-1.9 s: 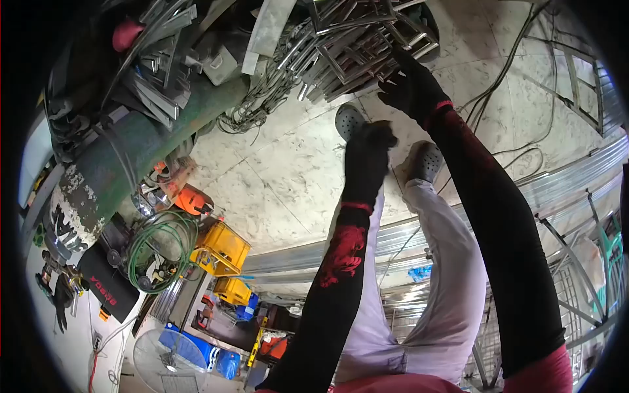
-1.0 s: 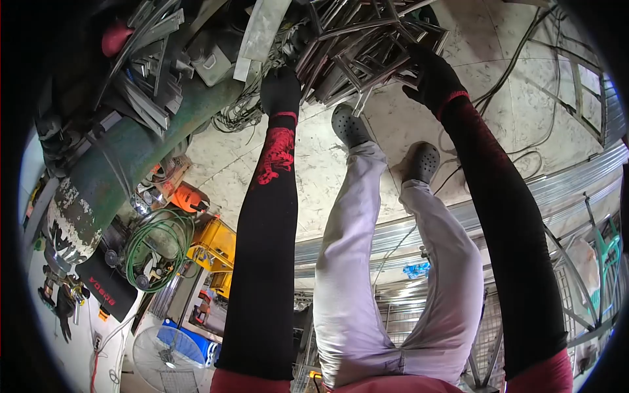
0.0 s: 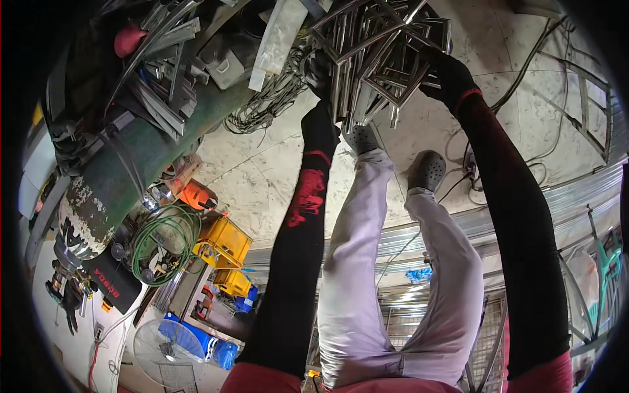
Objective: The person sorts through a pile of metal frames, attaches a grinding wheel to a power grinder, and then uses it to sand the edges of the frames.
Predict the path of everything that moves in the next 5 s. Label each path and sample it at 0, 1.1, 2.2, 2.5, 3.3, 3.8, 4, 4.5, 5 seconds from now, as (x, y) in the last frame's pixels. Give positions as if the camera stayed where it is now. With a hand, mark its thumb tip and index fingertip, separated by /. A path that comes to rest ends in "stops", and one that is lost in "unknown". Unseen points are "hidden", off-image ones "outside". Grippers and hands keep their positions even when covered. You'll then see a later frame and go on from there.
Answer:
bunch of steel tube frames: (375, 57) (379, 51) (375, 51) (370, 41) (372, 45) (387, 43) (386, 47) (387, 37) (383, 54)
gray rag: (316, 74) (309, 78) (315, 84) hidden hidden (318, 9) (334, 9) (336, 32) (327, 38)
left hand: (339, 108)/(331, 107) (309, 98)/(306, 108) (330, 100)/(311, 91) (325, 74)/(317, 69) (332, 73)/(322, 63) (336, 25)/(317, 7) (338, 17)/outside (354, 65)/(354, 45) (348, 58)/(331, 49)
right hand: (422, 60)/(424, 54) (423, 51)/(425, 59) (393, 68)/(404, 72) (379, 73)/(394, 74) (391, 74)/(406, 76) (399, 75)/(413, 71) (399, 75)/(408, 77) (393, 54)/(438, 58) (411, 60)/(451, 61)

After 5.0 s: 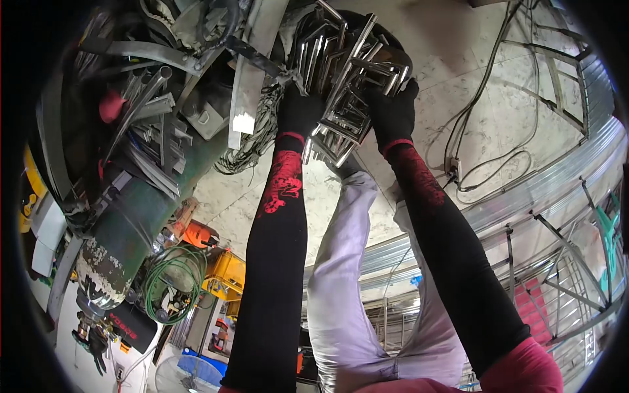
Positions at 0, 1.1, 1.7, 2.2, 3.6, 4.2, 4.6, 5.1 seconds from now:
bunch of steel tube frames: (346, 86) (358, 81) (360, 92) (361, 93) (350, 96) (355, 105) (353, 100) (368, 109)
gray rag: (293, 79) (345, 75) (295, 83) (302, 92) (343, 101) (309, 118) hidden hidden
left hand: (315, 96)/(299, 88) (362, 112)/(355, 97) (313, 102)/(306, 81) (319, 122)/(315, 115) (361, 126)/(361, 125) (318, 126)/(315, 117) (325, 100)/(308, 90) (325, 133)/(321, 106)
right hand: (371, 91)/(411, 81) (392, 100)/(391, 93) (387, 96)/(389, 87) (386, 111)/(386, 96) (401, 112)/(393, 102) (369, 111)/(393, 97) (371, 114)/(378, 103) (397, 151)/(382, 141)

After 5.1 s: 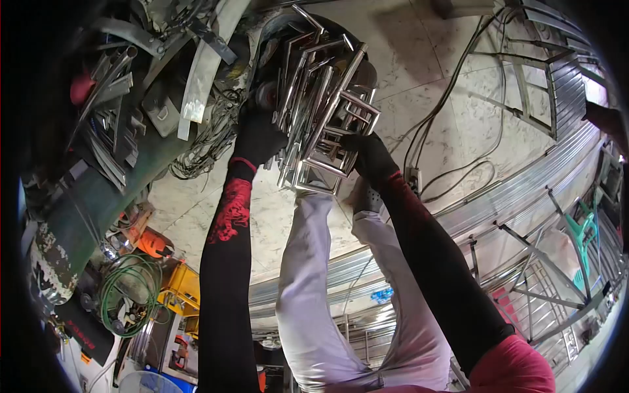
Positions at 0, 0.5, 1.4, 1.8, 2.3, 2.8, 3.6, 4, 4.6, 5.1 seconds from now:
bunch of steel tube frames: (324, 110) (315, 112) (320, 125) (324, 122) (326, 121) (327, 122) (327, 118) (328, 117) (328, 119) (324, 115)
gray rag: hidden hidden (274, 61) (293, 66) (299, 71) hidden hidden hidden hidden hidden
left hand: (279, 134)/(277, 106) (278, 132)/(276, 131) (287, 72)/(285, 68) (306, 78)/(298, 81) (305, 83)/(301, 84) (281, 67)/(276, 69) (294, 62)/(291, 51) (268, 81)/(268, 70) (287, 60)/(287, 54) (289, 64)/(293, 48)
right hand: (353, 154)/(337, 143) (338, 155)/(330, 140) (338, 166)/(330, 157) (341, 150)/(339, 139) (340, 138)/(335, 136) (340, 142)/(335, 140) (337, 140)/(336, 139) (338, 139)/(338, 139) (340, 136)/(340, 132) (336, 141)/(333, 136)

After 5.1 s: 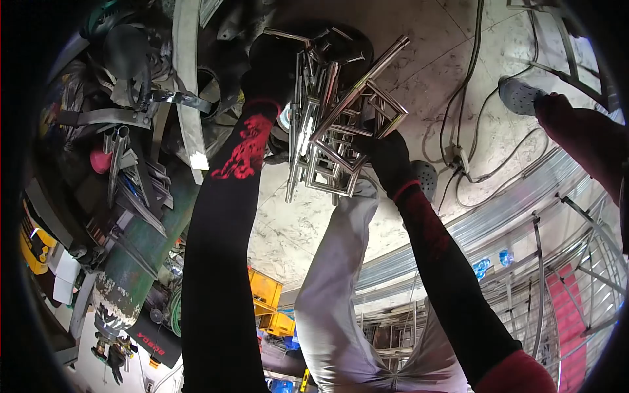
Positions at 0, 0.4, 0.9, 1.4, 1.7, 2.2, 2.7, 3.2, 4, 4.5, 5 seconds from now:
bunch of steel tube frames: (339, 118) (327, 106) (338, 108) (343, 108) (339, 112) (323, 105) (327, 107) (322, 110) stops
gray rag: hidden hidden (278, 81) (275, 95) (274, 103) (272, 116) (250, 120) (266, 122) (277, 114) (274, 98) (330, 129)
small gray grinding disc: (286, 116) hidden hidden hidden hidden hidden (264, 99) (273, 102) (390, 72) (387, 105) (383, 139)
small gray grinding disc: hidden hidden hidden hidden hidden hidden hidden hidden (241, 149) (259, 145) hidden
left hand: (288, 73)/(286, 56) (284, 109)/(271, 80) (278, 84)/(282, 88) (297, 64)/(276, 58) (297, 47)/(276, 37) (273, 118)/(272, 115) (253, 115)/(254, 109) (284, 128)/(275, 104) (235, 141)/(241, 142) (242, 136)/(247, 129) (256, 169)/(261, 168)
right hand: (357, 144)/(354, 138) (342, 131)/(366, 103) (367, 119)/(381, 98) (371, 122)/(383, 98) (359, 142)/(389, 110) (327, 139)/(362, 93) (346, 143)/(363, 103) (291, 117)/(279, 100) (363, 94)/(380, 73) (292, 153)/(277, 140) (352, 170)/(348, 161)

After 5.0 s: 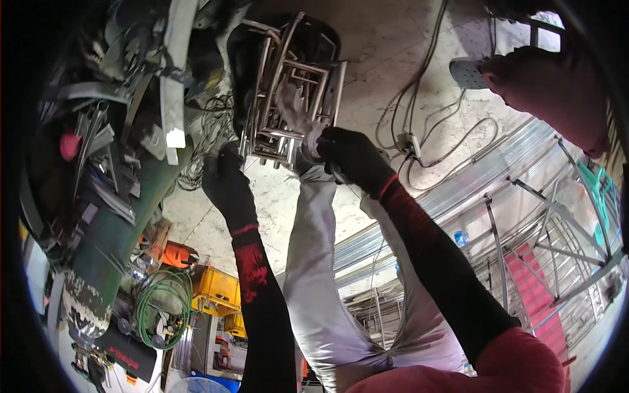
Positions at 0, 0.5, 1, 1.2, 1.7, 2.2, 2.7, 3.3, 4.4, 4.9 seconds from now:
gray rag: (297, 113) (239, 85) (256, 75) (256, 75) (256, 75) (256, 75) (256, 75) (256, 75) hidden hidden
small gray grinding disc: (350, 122) (349, 150) (345, 153) (348, 155) (332, 151) (333, 142) (330, 140) (311, 134) outside outside
small gray grinding disc: hidden hidden hidden (369, 163) (347, 159) (346, 153) (343, 152) (326, 146) outside outside
small gray grinding disc: hidden hidden hidden hidden hidden hidden hidden (316, 43) outside hidden
left hand: (229, 147)/(233, 147) (239, 96)/(243, 89) (345, 160)/(336, 146) (347, 160)/(348, 153) (334, 158)/(335, 152) (332, 153)/(334, 144) (330, 151)/(334, 138) (311, 138)/(318, 130) outside outside
right hand: (318, 148)/(314, 141) (355, 153)/(352, 140) (369, 158)/(361, 149) (378, 143)/(372, 135) (332, 59)/(328, 45) (304, 45)/(303, 24) (299, 43)/(300, 19) (321, 38)/(316, 25) outside (331, 379)/(335, 369)

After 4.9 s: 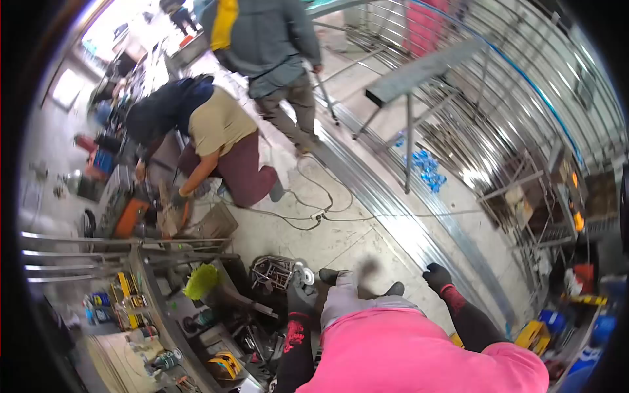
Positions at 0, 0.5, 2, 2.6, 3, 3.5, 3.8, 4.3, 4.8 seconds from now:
small gray grinding disc: (299, 267) (440, 260) (556, 218) (538, 225) (508, 220) (518, 217) stops
small gray grinding disc: (307, 276) (433, 271) (554, 226) (539, 231) (510, 228) (522, 223) (524, 222) (524, 227) (524, 228)
small gray grinding disc: hidden hidden hidden (564, 222) (540, 219) (539, 213) stops
left hand: (303, 275)/(306, 277) (434, 261)/(436, 268) (555, 216)/(555, 221) (538, 229)/(539, 230) (509, 226)/(507, 225) (518, 225)/(520, 215) (515, 224)/(514, 222) (518, 217)/(516, 219) (518, 215)/(515, 224)
right hand: (424, 275)/(427, 268) (423, 366)/(424, 364) (533, 308)/(534, 304) (550, 232)/(546, 231) (527, 227)/(523, 227) (524, 225)/(525, 222) (523, 224)/(526, 219) (525, 231)/(527, 227) (524, 233)/(527, 227)

